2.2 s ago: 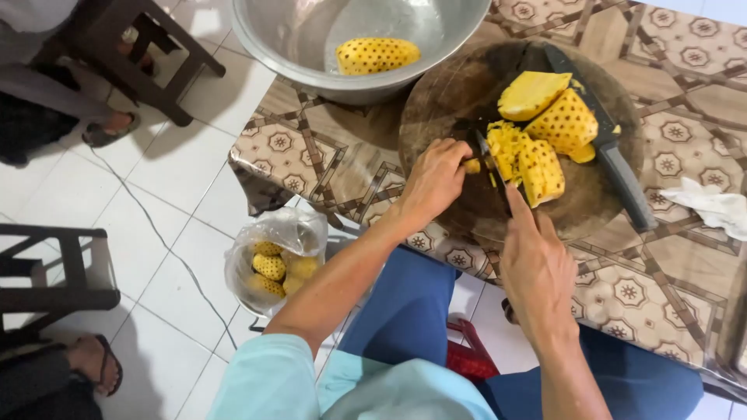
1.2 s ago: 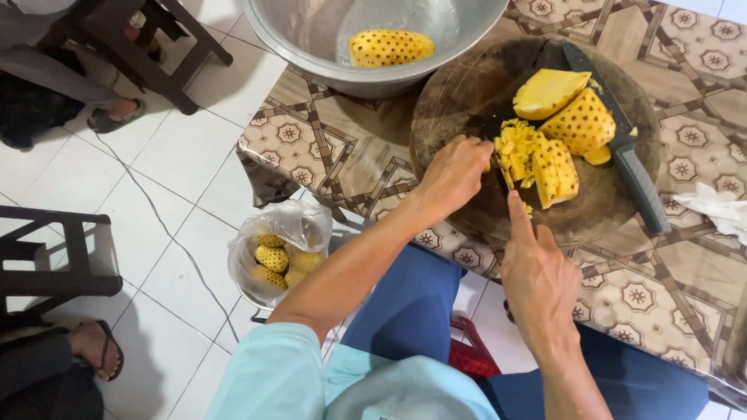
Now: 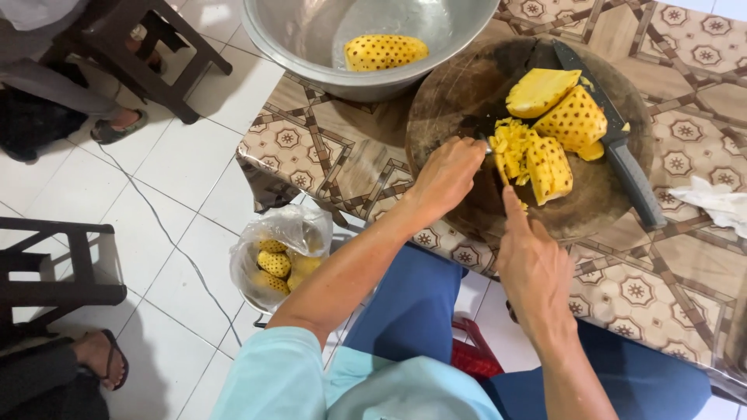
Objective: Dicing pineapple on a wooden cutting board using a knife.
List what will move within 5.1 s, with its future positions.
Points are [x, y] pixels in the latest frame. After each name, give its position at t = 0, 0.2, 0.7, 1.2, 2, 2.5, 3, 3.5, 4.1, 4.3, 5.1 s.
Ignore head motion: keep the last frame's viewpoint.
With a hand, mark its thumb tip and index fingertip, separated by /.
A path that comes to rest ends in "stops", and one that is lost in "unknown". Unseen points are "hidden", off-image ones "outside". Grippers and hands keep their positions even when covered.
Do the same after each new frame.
small black-handled knife: [501, 180] [492, 185] [486, 187] [501, 180] [510, 201] [512, 202] [502, 187] [519, 200] [544, 212] [577, 229] [571, 235]
bunch of pineapple strips: [485, 166] [486, 166] [485, 168] [487, 163] [492, 154] [485, 154] [488, 151] [492, 148] hidden hidden hidden
left hand: [462, 174]/[476, 161] [463, 169]/[476, 163] [461, 169]/[476, 159] [486, 163]/[485, 162] [483, 156]/[482, 155] [475, 152]/[473, 155] [476, 156]/[474, 158] [490, 154]/[483, 144] [507, 148]/[483, 100] [494, 146]/[501, 133] [489, 179]/[508, 163]
right hand: [519, 231]/[512, 191] [506, 236]/[496, 196] [503, 238]/[495, 194] [509, 229]/[507, 195] [512, 224]/[508, 187] [526, 232]/[516, 194] [508, 222]/[505, 189] [522, 220]/[546, 198] [552, 242]/[579, 226] [582, 258]/[593, 244] [584, 269]/[589, 260]

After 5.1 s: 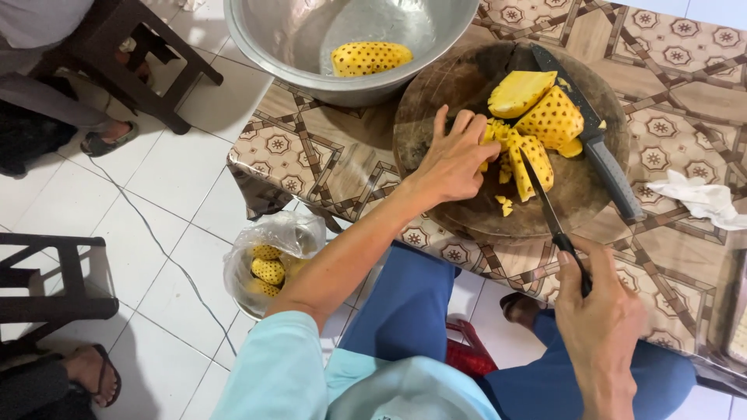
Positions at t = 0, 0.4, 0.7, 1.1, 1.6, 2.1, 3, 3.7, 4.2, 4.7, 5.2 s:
small black-handled knife: [554, 226] [540, 253] [556, 268] [500, 225] [502, 186] [493, 192] [485, 182] [482, 183] [501, 178] [493, 187] [488, 175]
left hand: [475, 176]/[493, 160] [497, 166]/[502, 121] [483, 147]/[505, 100] [492, 142]/[503, 107] [460, 173]/[469, 161] [458, 169]/[474, 158] [458, 181]/[470, 162] [454, 176]/[468, 162] [457, 166]/[470, 159] [460, 167]/[464, 161] [458, 169]/[460, 160]
right hand: [568, 259]/[573, 250] [554, 279]/[559, 268] [563, 286]/[568, 269] [490, 233]/[492, 224] [516, 217]/[516, 197] [505, 237]/[504, 201] [496, 226]/[489, 193] [494, 229]/[489, 192] [516, 221]/[511, 189] [513, 233]/[504, 196] [506, 223]/[499, 193]

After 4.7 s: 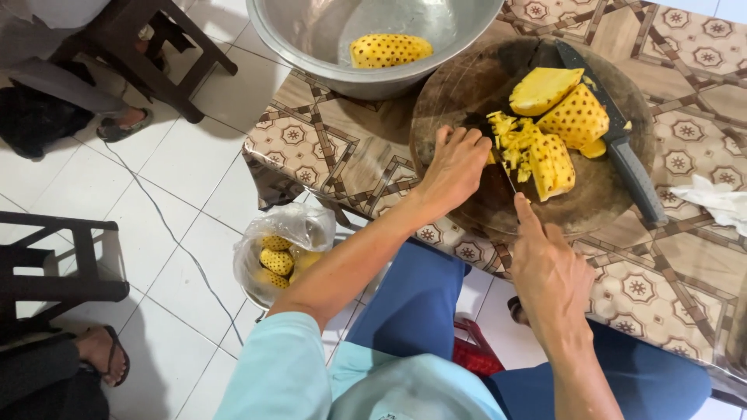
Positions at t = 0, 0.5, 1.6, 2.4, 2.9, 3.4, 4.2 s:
small black-handled knife: [512, 187] [507, 173] [504, 180] [498, 182] [498, 176] [497, 175] [493, 179]
left hand: [477, 165]/[482, 159] [474, 167]/[477, 158] [471, 170]/[479, 157] [471, 172]/[480, 163] [467, 171]/[475, 163] [464, 170]/[471, 163] [464, 176]/[475, 156]
right hand: [530, 233]/[523, 196] [524, 224]/[517, 192] [516, 221]/[512, 190] [514, 229]/[509, 189] [513, 223]/[507, 188] [513, 219]/[507, 183] [506, 229]/[500, 191]

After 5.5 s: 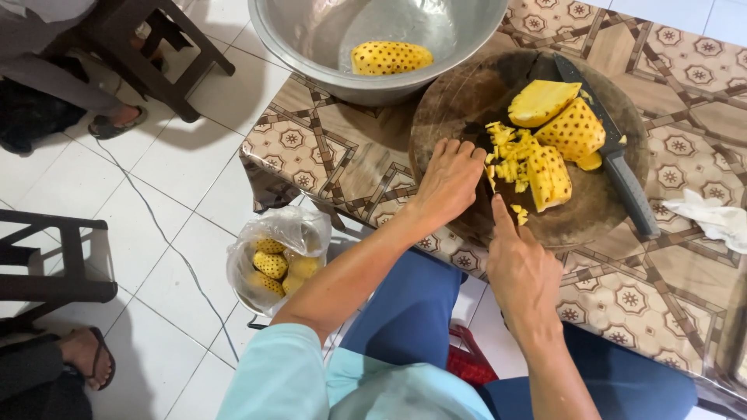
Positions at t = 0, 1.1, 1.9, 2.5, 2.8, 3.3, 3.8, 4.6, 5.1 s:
small black-handled knife: [491, 190] [492, 191] [488, 189] [484, 188] [492, 185] [493, 183] [484, 187] [497, 188] [521, 200]
bunch of pineapple strips: [489, 175] [490, 173] [485, 173] [482, 179] [479, 176] [474, 172] [476, 165] [485, 159] [489, 156]
left hand: [470, 180]/[476, 164] [473, 178]/[475, 167] [465, 194]/[475, 170] [462, 181]/[471, 169] [458, 180]/[468, 173] [461, 178]/[467, 171] [459, 177]/[466, 175] [469, 162]/[473, 158] [513, 197]/[535, 161]
right hand: [501, 236]/[498, 203] [492, 243]/[495, 200] [497, 238]/[492, 195] [494, 234]/[487, 196] [510, 225]/[503, 192] [505, 224]/[500, 194] [499, 221]/[493, 193] [508, 215]/[504, 183] [523, 223]/[553, 201]

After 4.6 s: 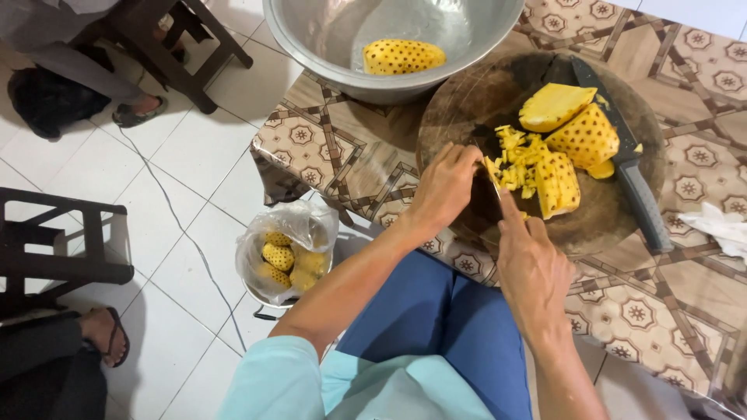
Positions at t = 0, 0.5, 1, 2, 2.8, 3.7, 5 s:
small black-handled knife: [498, 196] [523, 209] [547, 210] [495, 184] [475, 103] hidden [385, 74]
large gray-handled knife: [624, 153] [624, 153] [624, 153] [624, 153] [624, 153] [627, 156] [711, 199]
left hand: [473, 167]/[477, 163] [514, 206]/[538, 170] [490, 169]/[486, 121] [591, 138]/[628, 122] [460, 130]/[450, 106] [407, 55]/[432, 37] [572, 216]/[581, 155]
right hand: [508, 224]/[506, 191] [524, 232]/[555, 211] [547, 239]/[562, 233] [506, 232]/[518, 215] [521, 220]/[555, 190] [634, 213]/[662, 186] [691, 263]/[711, 250]

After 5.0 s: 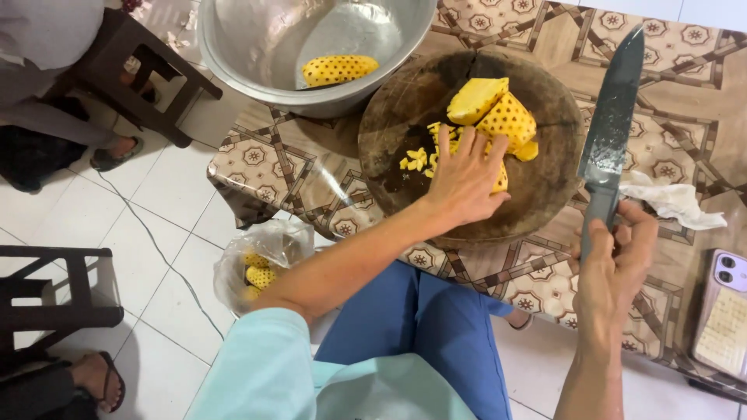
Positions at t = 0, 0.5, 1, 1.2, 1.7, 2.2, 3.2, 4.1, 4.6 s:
large gray-handled knife: [605, 163] [588, 172] [434, 213] [468, 195] [469, 177] [434, 185] [421, 180] [415, 191] [425, 199]
peeled pineapple chunk: [493, 175] [499, 157] [376, 149] [402, 166] [419, 168] [407, 171] [413, 174] stops
left hand: [509, 198]/[503, 139] [521, 191]/[512, 128] [412, 180]/[371, 114] [431, 198]/[402, 135] [441, 199]/[412, 133] [407, 163]/[394, 122] [401, 154]/[409, 130] [407, 174]/[406, 142] [415, 168]/[420, 146]
right hand: [599, 226]/[615, 211] [588, 227]/[605, 215] [443, 245]/[447, 212] [485, 236]/[491, 203] [487, 233]/[503, 215] [448, 241]/[452, 197] [448, 244]/[443, 183] [446, 248]/[435, 192] [440, 237]/[444, 191]

